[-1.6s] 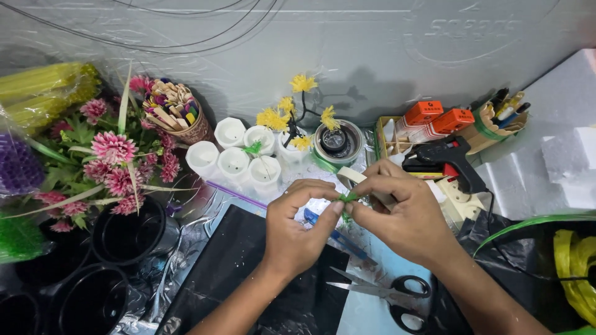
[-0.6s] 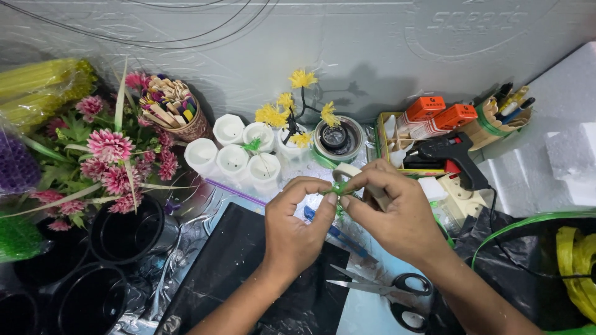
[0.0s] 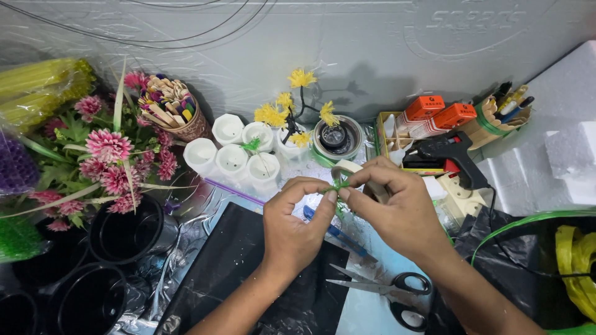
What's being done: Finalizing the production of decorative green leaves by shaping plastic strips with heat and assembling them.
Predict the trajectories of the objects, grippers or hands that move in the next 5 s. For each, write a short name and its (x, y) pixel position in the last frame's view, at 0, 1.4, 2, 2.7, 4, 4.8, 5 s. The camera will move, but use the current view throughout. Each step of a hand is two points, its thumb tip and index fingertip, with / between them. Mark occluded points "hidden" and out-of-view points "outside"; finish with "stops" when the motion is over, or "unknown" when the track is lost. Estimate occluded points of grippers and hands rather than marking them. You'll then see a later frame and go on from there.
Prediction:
green plastic leaf tuft on a wire stem: (338, 189) (304, 167) (329, 166) (325, 166) (340, 173) stops
roll of masking tape: (359, 181) (358, 197) (358, 192) (355, 177) (360, 202) (376, 190) (376, 188)
left hand: (331, 193)/(333, 193) (312, 180)/(321, 175) (322, 185)/(320, 177) (320, 183)/(322, 185) (339, 192)/(344, 192) (336, 191)/(337, 183) (338, 192)/(338, 183)
right hand: (341, 190)/(344, 191) (373, 173)/(354, 149) (344, 199)/(356, 142) (339, 202)/(356, 146) (350, 192)/(345, 187) (352, 185)/(349, 182) (351, 183)/(349, 181)

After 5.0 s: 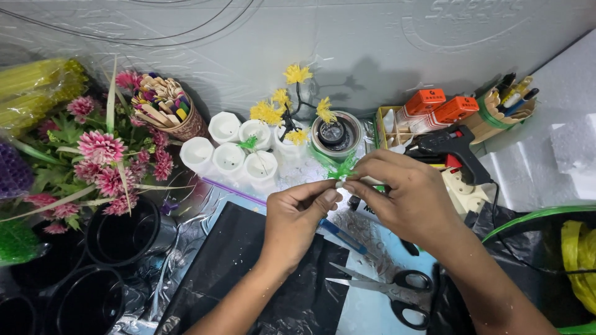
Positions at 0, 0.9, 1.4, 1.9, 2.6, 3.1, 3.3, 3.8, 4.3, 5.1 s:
green plastic leaf tuft on a wire stem: (340, 167) (341, 173) (336, 176) (339, 172) (344, 170) (343, 169) (336, 166) (331, 167) (320, 174) (323, 176)
roll of masking tape: (374, 186) (370, 188) (369, 188) (372, 186) (374, 184) (374, 185) (373, 185) (367, 189) (359, 193) (367, 191)
right hand: (348, 181)/(346, 180) (346, 181)/(347, 182) (342, 184)/(342, 185) (350, 183)/(348, 180) (353, 179)/(353, 177) (349, 179)/(351, 178) (345, 179)/(348, 180) (341, 179)/(341, 180) (337, 186)/(337, 184) (339, 185)/(338, 178)

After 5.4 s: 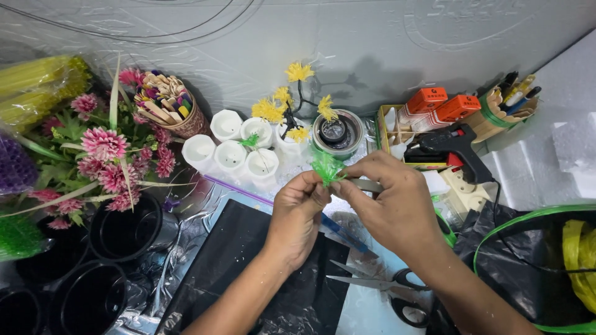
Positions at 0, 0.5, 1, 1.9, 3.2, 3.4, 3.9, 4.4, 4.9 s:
green plastic leaf tuft on a wire stem: (327, 168) (329, 165) (332, 169) (335, 170) (334, 186) (334, 183) (337, 188) (333, 190) (329, 182)
roll of masking tape: (368, 187) (365, 186) (365, 190) (369, 195) (370, 216) (370, 214) (372, 200) (376, 224) (360, 216)
left hand: (328, 183)/(330, 183) (330, 181)/(330, 179) (331, 186)/(331, 183) (333, 181)/(338, 182) (343, 199)/(344, 191) (344, 196)/(348, 187) (340, 191)/(346, 190) (346, 205)/(348, 193) (337, 187)/(340, 171)
right hand: (340, 179)/(339, 175) (342, 178)/(340, 176) (343, 182)/(342, 182) (348, 182)/(343, 180) (351, 196)/(343, 195) (353, 195)/(343, 193) (356, 195)/(345, 176) (354, 199)/(342, 198) (336, 192)/(331, 183)

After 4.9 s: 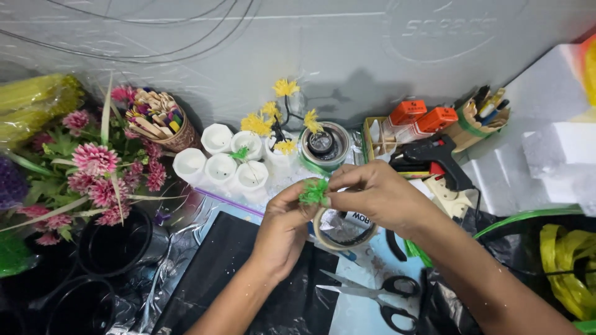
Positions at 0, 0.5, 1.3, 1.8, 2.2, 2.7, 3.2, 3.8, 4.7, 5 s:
green plastic leaf tuft on a wire stem: (314, 193) (329, 161) (320, 156) (315, 156) (318, 158) (314, 159) (321, 157) (326, 150) (331, 146) (333, 144)
roll of masking tape: (345, 224) (356, 197) (360, 191) (359, 184) (364, 179) (361, 177) (365, 185) (367, 176) (365, 168) (366, 168)
left hand: (322, 197)/(325, 182) (323, 178)/(324, 166) (335, 162)/(336, 162) (325, 162)/(329, 164) (328, 167)/(332, 174) (324, 168)/(327, 170) (331, 170)/(335, 166) (339, 174)/(331, 164) (326, 169)/(316, 147) (335, 167)/(327, 158)
right hand: (320, 202)/(316, 193) (336, 172)/(323, 169) (343, 170)/(335, 167) (338, 165)/(329, 163) (352, 173)/(342, 169) (342, 171)/(333, 170) (343, 169)/(335, 169) (347, 171)/(335, 168) (335, 167)/(328, 161) (337, 163)/(330, 159)

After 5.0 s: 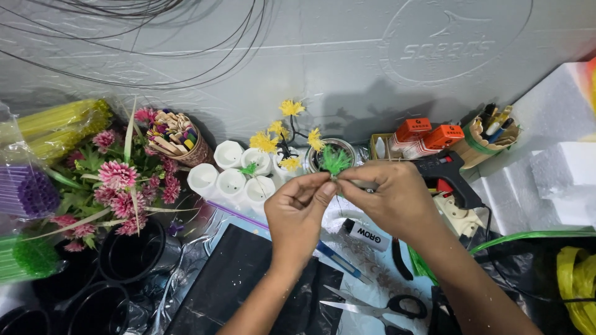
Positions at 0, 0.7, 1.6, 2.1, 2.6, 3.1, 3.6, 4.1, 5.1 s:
green plastic leaf tuft on a wire stem: (333, 162) (327, 176) (316, 179) (310, 181) (321, 180) (317, 168) (325, 182) (313, 180) (307, 180)
roll of masking tape: (364, 186) (361, 203) (350, 213) (359, 194) (356, 209) (362, 191) (350, 209) (356, 195) hidden
left hand: (335, 184)/(328, 175) (331, 185)/(333, 190) (327, 187)/(334, 193) (330, 181)/(331, 182) (336, 189)/(340, 193) (332, 183)/(332, 182) (333, 189)/(337, 187) (326, 180)/(328, 181) (325, 181)/(329, 188)
right hand: (336, 181)/(330, 177) (343, 199)/(330, 197) (333, 199)/(325, 192) (330, 191)/(320, 185) (342, 206)/(326, 200) (337, 187)/(323, 182) (337, 201)/(325, 202) (331, 187)/(318, 188) (335, 193)/(321, 185)

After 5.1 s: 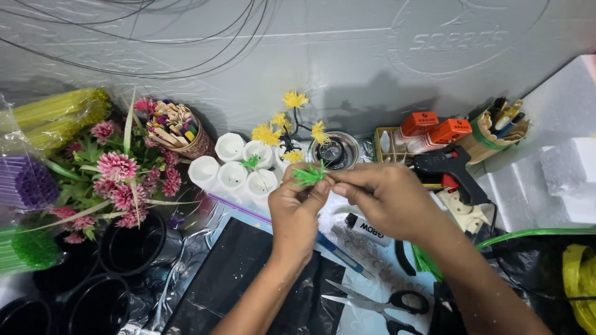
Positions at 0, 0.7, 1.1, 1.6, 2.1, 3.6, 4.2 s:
green plastic leaf tuft on a wire stem: (310, 174) (325, 163) (311, 173) (307, 168) (314, 177) (310, 177) (317, 161)
left hand: (328, 176)/(332, 183) (336, 176)/(342, 182) (327, 177)/(332, 184) (326, 173)/(332, 179) (335, 179)/(338, 190) (332, 176)/(335, 186) (333, 174)/(334, 170)
right hand: (339, 187)/(325, 179) (342, 186)/(327, 183) (334, 187)/(320, 185) (332, 182)/(319, 176) (348, 193)/(333, 193) (341, 194)/(327, 191) (344, 179)/(330, 174)

